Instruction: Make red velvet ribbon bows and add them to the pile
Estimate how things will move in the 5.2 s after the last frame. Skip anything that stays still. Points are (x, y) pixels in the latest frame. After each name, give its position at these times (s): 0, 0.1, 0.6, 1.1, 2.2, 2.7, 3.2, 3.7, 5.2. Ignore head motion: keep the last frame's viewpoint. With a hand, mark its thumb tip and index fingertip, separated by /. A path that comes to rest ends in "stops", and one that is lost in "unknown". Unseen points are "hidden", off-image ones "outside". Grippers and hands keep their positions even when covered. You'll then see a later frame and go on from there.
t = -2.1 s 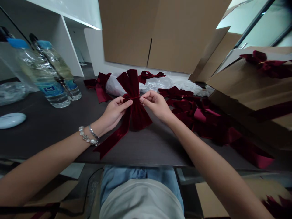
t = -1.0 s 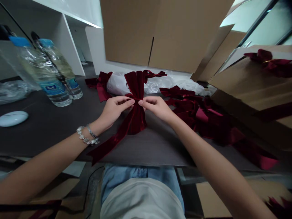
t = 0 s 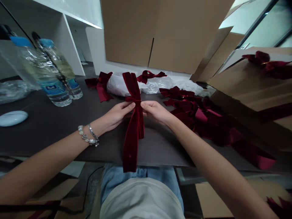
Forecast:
red velvet ribbon bow: (137, 105) (137, 105) (130, 101) (129, 98) (136, 104) (136, 106) (138, 108) (138, 110) (131, 100)
left hand: (138, 103)/(139, 105) (138, 104)/(141, 106) (132, 99)/(131, 99) (130, 97)/(129, 96) (140, 105)/(133, 103) (140, 108)/(132, 105) (139, 109)/(137, 106) (141, 109)/(137, 109) (129, 98)/(128, 99)
right hand: (140, 103)/(137, 111) (139, 103)/(136, 113) (139, 110)/(138, 103) (139, 107)/(140, 108) (144, 96)/(142, 97) (183, 73)/(174, 79) (144, 107)/(136, 106) (142, 110)/(140, 109) (135, 105)/(142, 109)

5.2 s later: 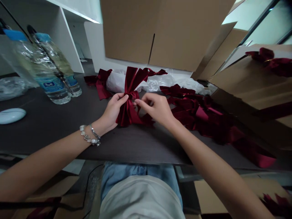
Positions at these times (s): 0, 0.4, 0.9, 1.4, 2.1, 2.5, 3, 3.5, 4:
red velvet ribbon bow: (131, 98) (136, 99) (137, 109) (80, 120) (78, 112) (78, 101) (75, 98) (72, 97) (80, 106)
left hand: (129, 96)/(128, 97) (136, 99)/(133, 100) (139, 110)/(135, 108) (86, 125)/(83, 133) (76, 110)/(79, 118) (77, 100)/(77, 102) (73, 99)/(76, 97) (71, 98)/(74, 96) (78, 103)/(81, 109)
right hand: (135, 103)/(142, 107) (142, 102)/(141, 102) (139, 115)/(133, 102) (76, 132)/(96, 129) (84, 80)/(86, 81) outside/(19, 38) outside/(15, 37) (0, 28)/(15, 35) (1, 28)/(15, 34)

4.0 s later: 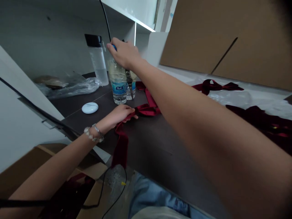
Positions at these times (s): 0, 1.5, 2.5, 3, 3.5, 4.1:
red velvet ribbon bow: (136, 112) (136, 117) (133, 102) (133, 101) (136, 114) (140, 134)
left hand: (136, 108)/(136, 114) (133, 117)/(137, 118) (131, 104)/(134, 104) (130, 104)/(134, 102) unknown

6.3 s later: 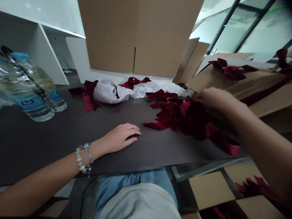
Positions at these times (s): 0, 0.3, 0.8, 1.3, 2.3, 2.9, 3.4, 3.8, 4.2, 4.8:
red velvet bow with gold tie: hidden (186, 82) (134, 119) (134, 124) (135, 135) (140, 127) (127, 109) (127, 109) (131, 108) (134, 107)
left hand: (137, 139)/(142, 136) (137, 131)/(141, 126) (124, 107)/(131, 115) (134, 123)/(134, 117) (125, 115)/(131, 130) (127, 121)/(124, 122) (109, 98)/(108, 105) (103, 95)/(105, 105) (106, 95)/(108, 104) (110, 99)/(113, 98)

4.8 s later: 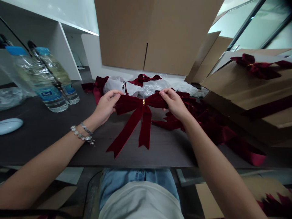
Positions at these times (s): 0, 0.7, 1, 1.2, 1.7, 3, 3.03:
left hand: (120, 94)/(123, 94) (122, 102)/(121, 94) stops
right hand: (160, 92)/(161, 94) (160, 104)/(160, 95) (162, 102)/(162, 94) (164, 98)/(163, 93) (162, 97)/(162, 95) (164, 97)/(166, 97) (164, 97)/(166, 97)

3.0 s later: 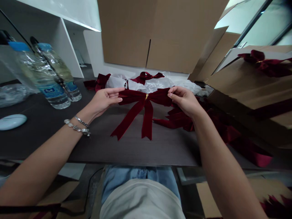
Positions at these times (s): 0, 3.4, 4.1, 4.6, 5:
red velvet bow with gold tie: (146, 98) (151, 126) (145, 122) (142, 121) (139, 120)
left hand: (124, 100)/(125, 89) (110, 87)/(113, 104) (129, 118)/(131, 117) (126, 120)/(130, 119) (124, 119)/(127, 117)
right hand: (167, 95)/(169, 95) (192, 104)/(180, 116) (171, 116)/(169, 117) (169, 112)/(164, 112) (153, 114)/(149, 115)

